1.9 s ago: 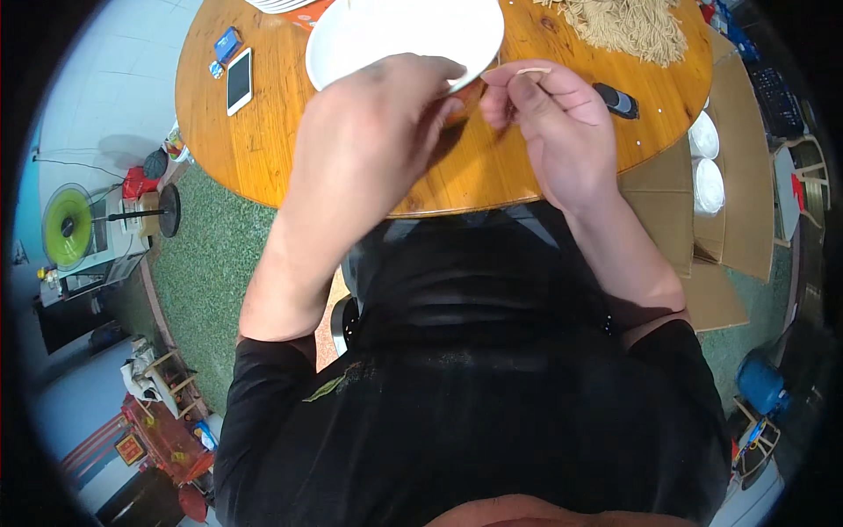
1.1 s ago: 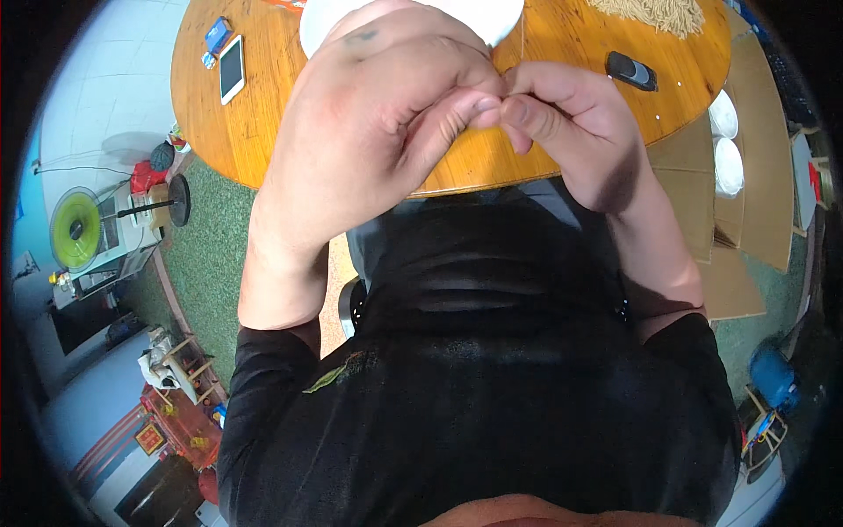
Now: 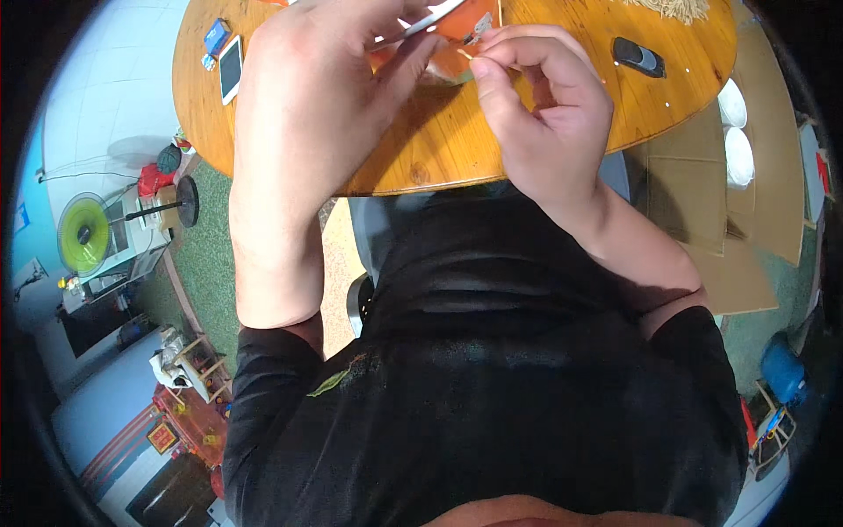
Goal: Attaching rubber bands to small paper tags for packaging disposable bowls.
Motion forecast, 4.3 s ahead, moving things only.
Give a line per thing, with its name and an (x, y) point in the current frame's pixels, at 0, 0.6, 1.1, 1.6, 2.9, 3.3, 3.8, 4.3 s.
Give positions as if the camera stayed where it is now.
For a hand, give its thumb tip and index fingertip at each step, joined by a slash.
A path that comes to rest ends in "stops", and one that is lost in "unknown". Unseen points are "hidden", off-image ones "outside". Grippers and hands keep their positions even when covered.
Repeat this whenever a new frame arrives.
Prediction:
orange paper bucket with white interior: (428, 20) (403, 37) (415, 47) (408, 35) (382, 28) (379, 47) (377, 46) (365, 55)
short piece of beige twine: (472, 58) (465, 51) (459, 41) (476, 32) (448, 0) (465, 41) (465, 45) (455, 48)
left hand: (421, 53)/(429, 4) (430, 74)/(448, 36) (438, 49)/(452, 36) (430, 61)/(439, 45) (440, 5)/outside (452, 43)/(457, 35) (468, 28)/(474, 18) (462, 23)/(464, 15)
right hand: (476, 70)/(480, 63) (476, 63)/(477, 62) (469, 58)/(473, 57) (487, 49)/(495, 44) (456, 3)/(451, 14) (470, 50)/(462, 60) (473, 56)/(462, 61) (461, 51)/(465, 59)

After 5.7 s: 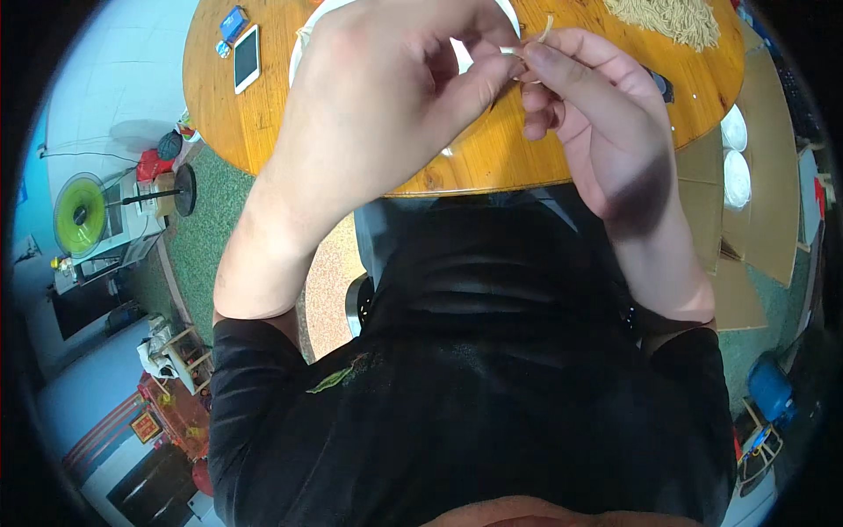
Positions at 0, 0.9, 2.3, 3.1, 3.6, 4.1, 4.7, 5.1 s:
orange paper bucket with white interior: (415, 59) (417, 51) (438, 88) (445, 64) (439, 59) (436, 64) (430, 58) (435, 71)
short piece of beige twine: (529, 46) (538, 35) (508, 57) (500, 75) (501, 81) (499, 81) (500, 52) (499, 52)
left hand: (508, 64)/(500, 43) (465, 81)/(462, 60) (480, 61)/(505, 62) (444, 40)/(450, 31) (471, 43)/(460, 42) (472, 49)/(465, 51) (461, 47)/(470, 29) (488, 65)/(498, 43)
right hand: (550, 53)/(514, 50) (560, 65)/(517, 50) (527, 67)/(528, 51) (533, 107)/(518, 120) (562, 73)/(534, 52) (512, 105)/(505, 106) (518, 56)/(507, 32) (514, 44)/(492, 45)

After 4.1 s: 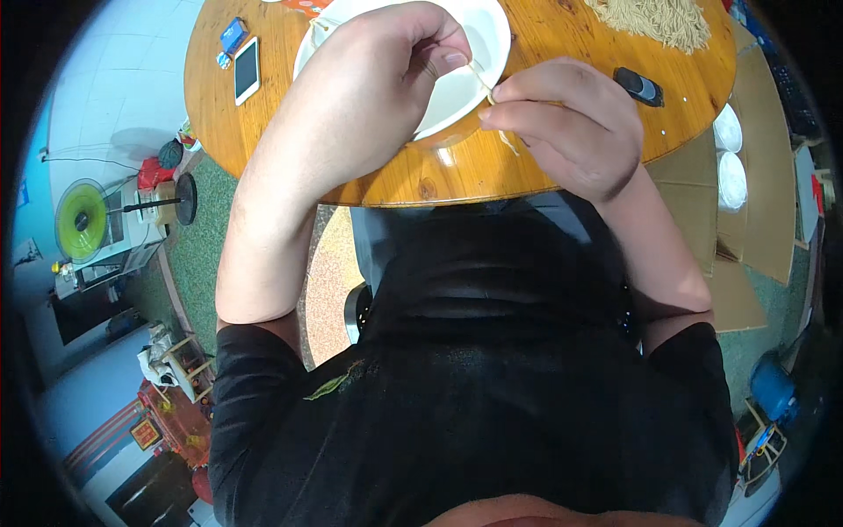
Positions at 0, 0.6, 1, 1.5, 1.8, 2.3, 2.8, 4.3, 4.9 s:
orange paper bucket with white interior: (428, 76) (420, 72) (422, 87) (420, 107) (424, 88) (435, 88) (430, 87) (420, 72) (399, 60)
short piece of beige twine: (489, 92) (489, 64) (486, 65) (485, 79) (512, 43) (528, 61) (525, 64) (509, 105) (520, 101)
left hand: (462, 62)/(455, 64) (451, 60)/(460, 43) (474, 79)/(482, 57) (483, 62)/(504, 38) (492, 68)/(497, 20) (536, 82)/(552, 51) (522, 80)/(525, 56) (485, 50)/(475, 57) (476, 172)/(490, 100)
right hand: (502, 115)/(494, 116) (506, 68)/(495, 44) (502, 56)/(482, 57) (490, 69)/(483, 83) (514, 41)/(496, 51) (561, 54)/(515, 50) (543, 76)/(535, 54) (524, 141)/(517, 130) (557, 104)/(592, 47)

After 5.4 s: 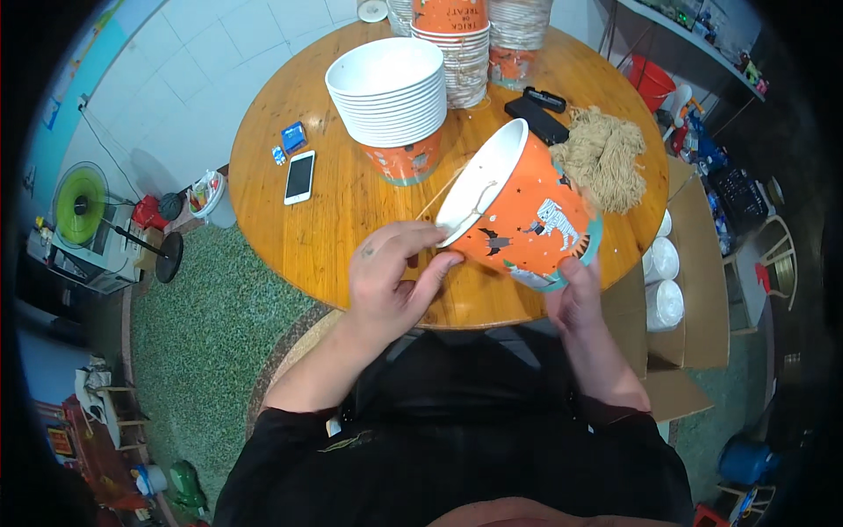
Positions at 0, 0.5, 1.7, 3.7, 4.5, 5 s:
orange paper bucket with white interior: (520, 208) outside outside hidden hidden hidden
orange paper bucket with white interior: (385, 74) (385, 74) (384, 75) (436, 203) (406, 197) (404, 200)
left hand: (458, 266)/(443, 235) (424, 275)/(407, 247) (421, 270)/(409, 254) (421, 254)/(416, 225) (420, 255)/(415, 247) (419, 258)/(415, 249)
right hand: (567, 256)/(571, 197) outside (389, 99)/(393, 95) (442, 273)/(489, 176) (575, 177)/(573, 172) (565, 183)/(567, 180)

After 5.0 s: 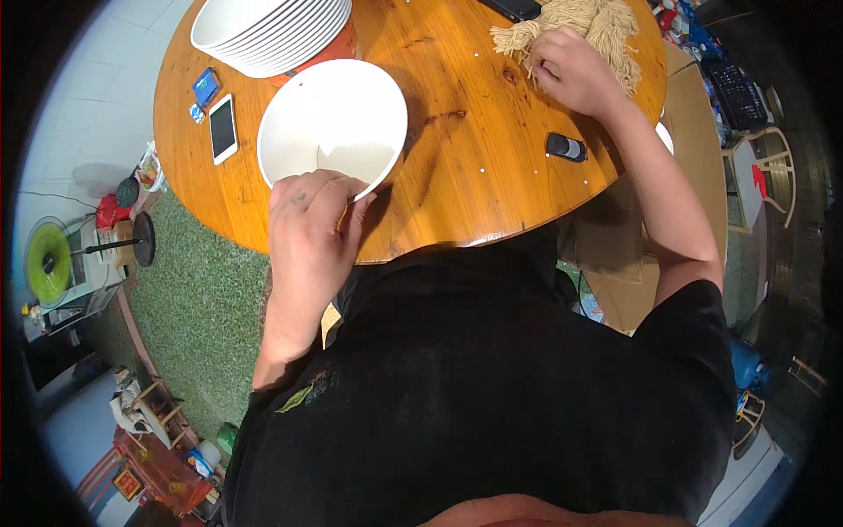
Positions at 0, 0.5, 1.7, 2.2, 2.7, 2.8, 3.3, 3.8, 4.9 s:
short piece of beige twine: hidden (523, 89) (530, 92) (537, 93) (545, 113) (546, 115) (502, 148) (491, 173) (476, 164)
left hand: (363, 199)/(356, 193) (364, 198)/(358, 191) (366, 195)/(359, 186) (368, 194)/(360, 181) (363, 205)/(358, 188) (364, 209)/(361, 192) (440, 248)/(428, 221) (407, 224)/(411, 228) (373, 199)/(369, 172)
right hand: (541, 67)/(543, 63) (530, 89)/(533, 83) (541, 86)/(541, 78) (551, 93)/(549, 88) (551, 105)/(551, 97) (554, 111)/(553, 105) (500, 156)/(507, 150) (427, 232)/(431, 226) (398, 195)/(406, 194)

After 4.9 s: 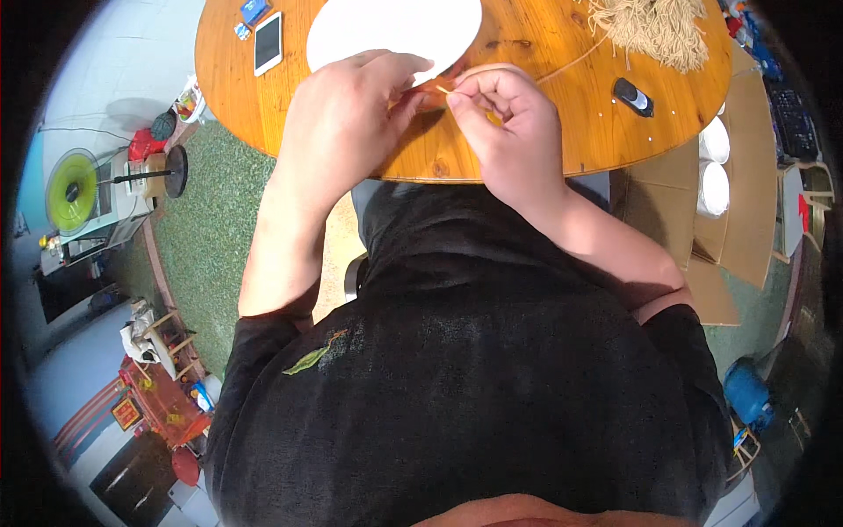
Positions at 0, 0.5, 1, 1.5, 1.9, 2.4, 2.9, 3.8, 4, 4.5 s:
short piece of beige twine: (543, 79) (549, 82) (545, 82) (547, 86) (533, 76) (533, 81) (462, 80) (434, 33) (455, 18) (443, 33)
left hand: (423, 98)/(423, 68) (443, 95)/(445, 62) (445, 96)/(442, 63) (431, 77)/(441, 69) (429, 70)/(433, 68) (435, 64)/(439, 59) (435, 72)/(447, 66) (428, 49)/(426, 48) (422, 40)/(420, 43) (420, 39)/(419, 42)
right hand: (452, 99)/(461, 100) (467, 87)/(469, 88) (463, 88)/(463, 87) (457, 89)/(461, 89) (447, 101)/(455, 97) (444, 98)/(446, 96) (484, 86)/(484, 83) (452, 10)/(450, 1) (494, 4)/outside (436, 63)/(447, 57)

